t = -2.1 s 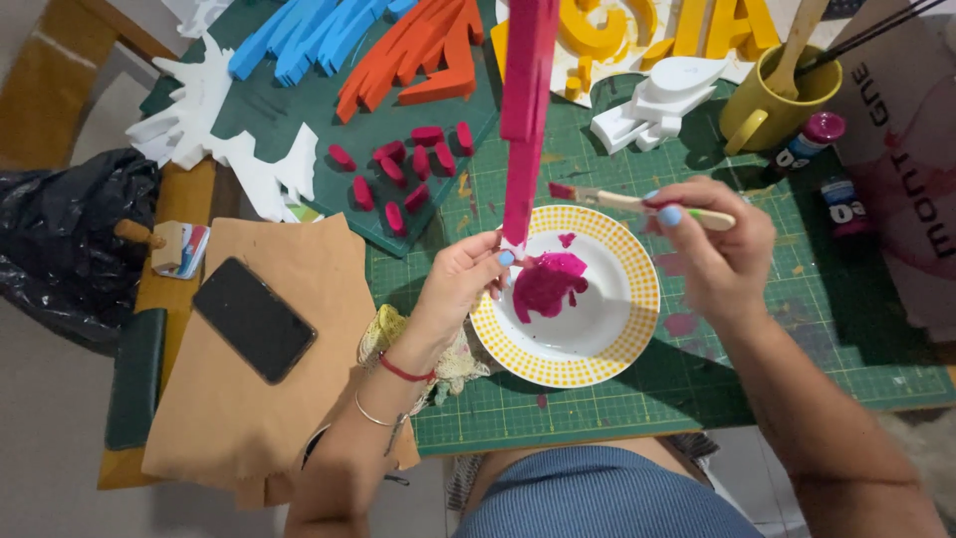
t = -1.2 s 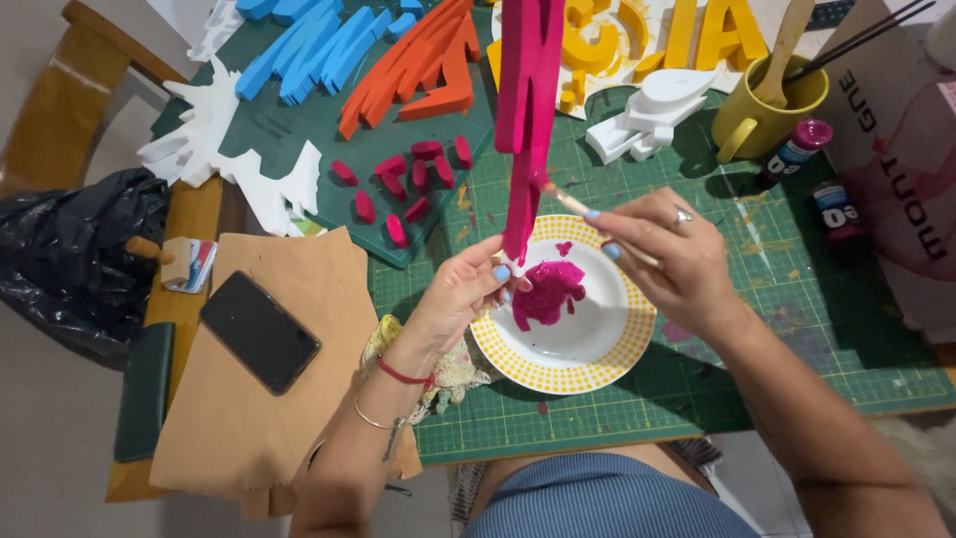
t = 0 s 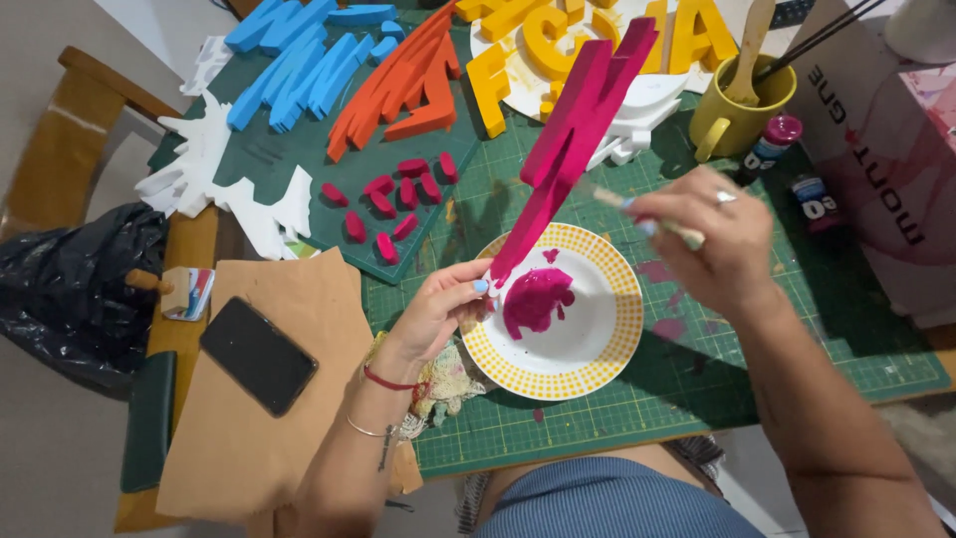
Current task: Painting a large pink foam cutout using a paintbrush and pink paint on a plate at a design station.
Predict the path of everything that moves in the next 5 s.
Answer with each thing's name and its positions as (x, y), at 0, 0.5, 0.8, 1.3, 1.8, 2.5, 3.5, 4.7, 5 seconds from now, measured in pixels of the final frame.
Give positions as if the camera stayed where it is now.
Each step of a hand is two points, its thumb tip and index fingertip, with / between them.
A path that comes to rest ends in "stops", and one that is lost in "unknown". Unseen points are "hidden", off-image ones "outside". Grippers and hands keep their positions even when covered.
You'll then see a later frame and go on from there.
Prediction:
large pink foam cutout: (575, 138) (584, 137) (565, 119) (542, 111) (564, 118) (561, 121) (593, 133) (513, 109) (526, 111)
wooden-handled paintbrush: (639, 214) (634, 199) (596, 236) (675, 157) (656, 163) (639, 176) (700, 95) (583, 238) (596, 205)
left hand: (489, 286)/(510, 257) (494, 289)/(513, 262) (482, 278)/(499, 251) (474, 273)/(495, 246) (479, 281)/(501, 251) (472, 276)/(498, 254) (476, 282)/(504, 265) (476, 269)/(493, 246) (477, 270)/(493, 247)
right hand: (651, 217)/(630, 206) (647, 208)/(629, 197) (611, 252)/(599, 240) (700, 187)/(687, 165) (669, 194)/(659, 166) (663, 180)/(642, 168) (729, 84)/(706, 75) (608, 229)/(582, 229) (608, 206)/(590, 203)

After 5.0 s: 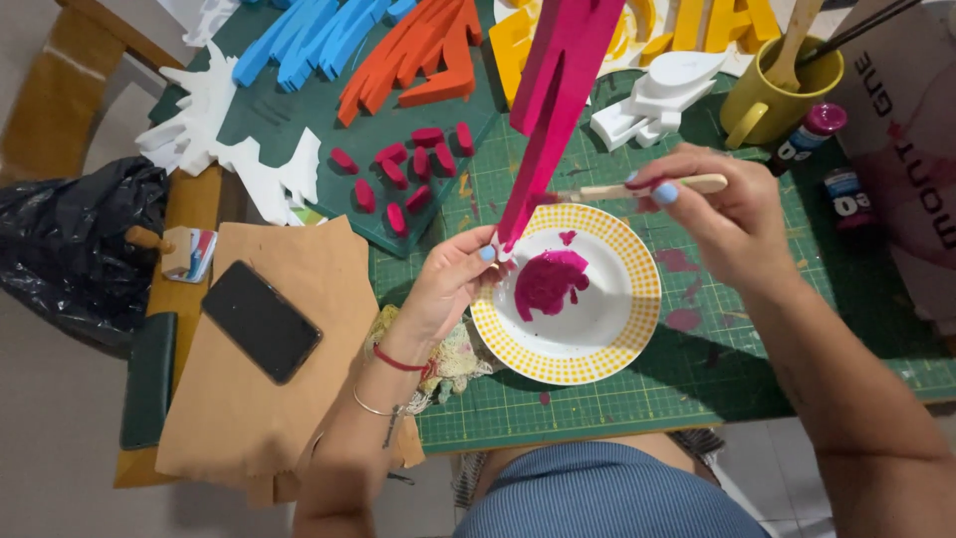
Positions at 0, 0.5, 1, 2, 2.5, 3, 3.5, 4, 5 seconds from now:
large pink foam cutout: (560, 82) (570, 81) (550, 71) (499, 113) (454, 88) (461, 93) (486, 83) (532, 83) (537, 65)
wooden-handled paintbrush: (633, 190) (622, 221) (659, 188) (608, 263) (645, 214) (620, 231) (631, 261) stops
left hand: (495, 251)/(513, 228) (502, 259)/(519, 239) (503, 259)/(520, 233) (482, 248)/(497, 222) (474, 254)/(490, 221) (477, 256)/(493, 221) (489, 266)/(502, 228) (507, 271)/(504, 201) (528, 265)/(519, 240)
right hand: (647, 192)/(626, 187) (644, 213)/(622, 210) (695, 180)/(670, 176) (597, 277)/(582, 270) (636, 209)/(622, 203) (613, 239)/(610, 240) (612, 218)/(605, 209) (517, 261)/(512, 248) (532, 245)/(537, 230)

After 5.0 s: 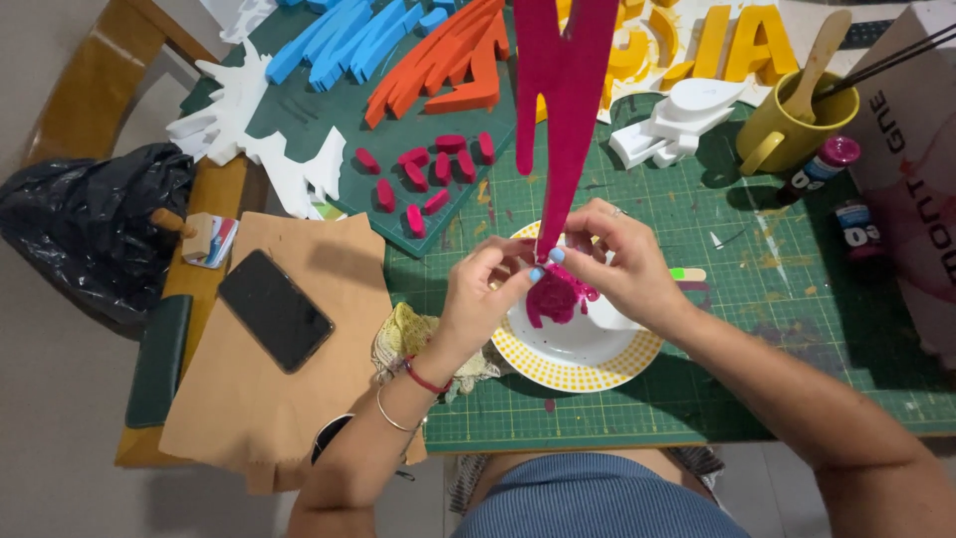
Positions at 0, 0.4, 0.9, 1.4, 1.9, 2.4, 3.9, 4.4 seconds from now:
large pink foam cutout: (568, 82) (545, 73) (536, 70) (508, 78) (494, 88) (529, 102) (536, 101) (504, 100)
wooden-handled paintbrush: (651, 276) (620, 262) (621, 275) (639, 249) (652, 231) (613, 281) (629, 278) (616, 299)
left hand: (544, 273)/(536, 248) (537, 265)/(537, 242) (526, 254)/(526, 231) (515, 258)/(527, 239) (514, 266)/(522, 244) (537, 278)/(549, 262) (545, 285)/(556, 273) (526, 272)/(539, 261)
right hand: (551, 253)/(556, 238) (614, 278)/(609, 251) (627, 287)/(633, 268) (644, 259)/(634, 242) (663, 280)/(648, 234) (610, 295)/(602, 279) (620, 287)/(610, 274) (607, 302)/(590, 294)

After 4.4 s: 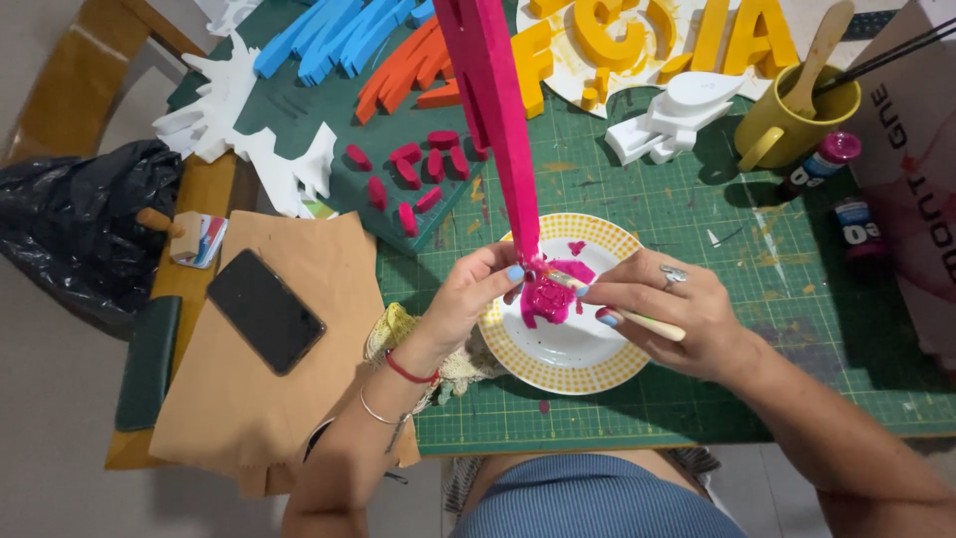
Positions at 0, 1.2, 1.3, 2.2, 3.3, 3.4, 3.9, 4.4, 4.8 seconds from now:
large pink foam cutout: (494, 93) (477, 90) (476, 92) (471, 107) (443, 109) (447, 109) (455, 107) (435, 120) (452, 122)
wooden-handled paintbrush: (609, 303) (623, 274) (614, 274) (608, 299) (587, 314) (590, 305) (590, 303) (578, 319) (593, 306)
left hand: (519, 271)/(533, 259) (517, 269)/(530, 254) (516, 268)/(530, 253) (516, 266)/(526, 249) (509, 261)/(512, 249) stops
right hand: (601, 304)/(583, 296) (631, 287)/(621, 278) (625, 292)/(615, 279) (611, 311)/(596, 303) (592, 329)/(577, 318) (593, 322)/(582, 309) (593, 317)/(580, 304) (586, 334)/(574, 323) (600, 319)/(584, 307)

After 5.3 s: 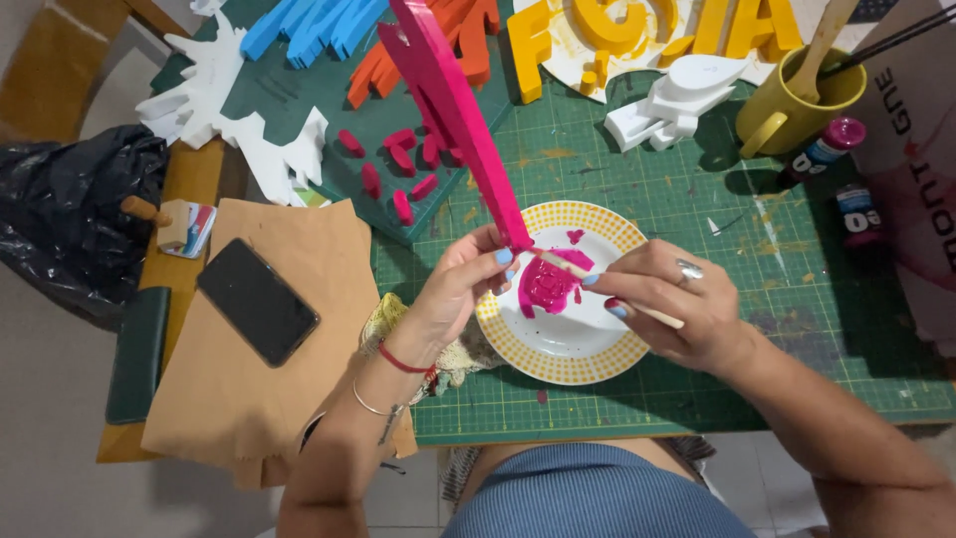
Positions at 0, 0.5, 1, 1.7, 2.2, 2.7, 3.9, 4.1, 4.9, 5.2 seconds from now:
large pink foam cutout: (454, 105) (456, 106) (467, 112) (457, 101) (476, 90) (477, 88) (689, 115) (692, 135) (664, 145) (663, 144)
wooden-handled paintbrush: (603, 285) (605, 290) (601, 281) (635, 245) (605, 275) (594, 279) (562, 252) (565, 248) (566, 268) (557, 275)
left hand: (508, 254)/(511, 245) (509, 253)/(514, 243) (506, 253)/(514, 247) (536, 265)/(528, 250) (524, 259)/(510, 254) (523, 257)/(505, 251) (491, 249)/(468, 229) (488, 246)/(467, 226) stops
right hand: (612, 299)/(591, 285) (616, 304)/(595, 288) (614, 293)/(591, 280) (651, 251)/(627, 240) (613, 288)/(597, 278) (598, 288)/(585, 280) (574, 257)/(560, 250) (581, 246)/(567, 244) (573, 273)/(560, 272) (569, 284)/(552, 277)

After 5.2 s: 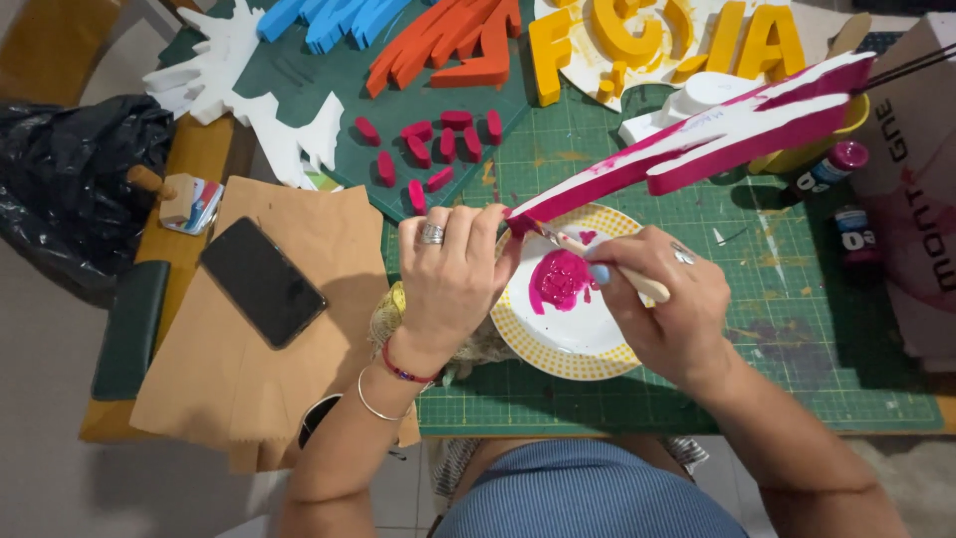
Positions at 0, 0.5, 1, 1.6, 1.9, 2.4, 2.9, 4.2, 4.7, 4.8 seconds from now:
large pink foam cutout: (707, 139) (697, 110) (659, 105) (661, 97) (665, 96) (667, 86) (645, 75) (629, 69) (583, 45) (617, 56)
wooden-handled paintbrush: (595, 259) (605, 250) (637, 226) (655, 219) (625, 239) (602, 243) (603, 247) (781, 157) (634, 198) (624, 202)
left hand: (519, 229)/(499, 208) (522, 232)/(498, 210) (523, 233)/(501, 208) (513, 225)/(499, 205) (505, 226)/(501, 209) (510, 220)/(515, 207) (506, 213)/(507, 200) (484, 205)/(493, 196) (508, 214)/(509, 199) (525, 223)/(525, 208)
right hand: (606, 268)/(590, 261) (615, 256)/(603, 253) (651, 225)/(637, 222) (678, 220)/(667, 214) (636, 243)/(625, 240) (609, 250)/(594, 241) (610, 251)/(595, 245) (808, 151)/(795, 150) (636, 201)/(621, 197) (612, 216)/(606, 202)

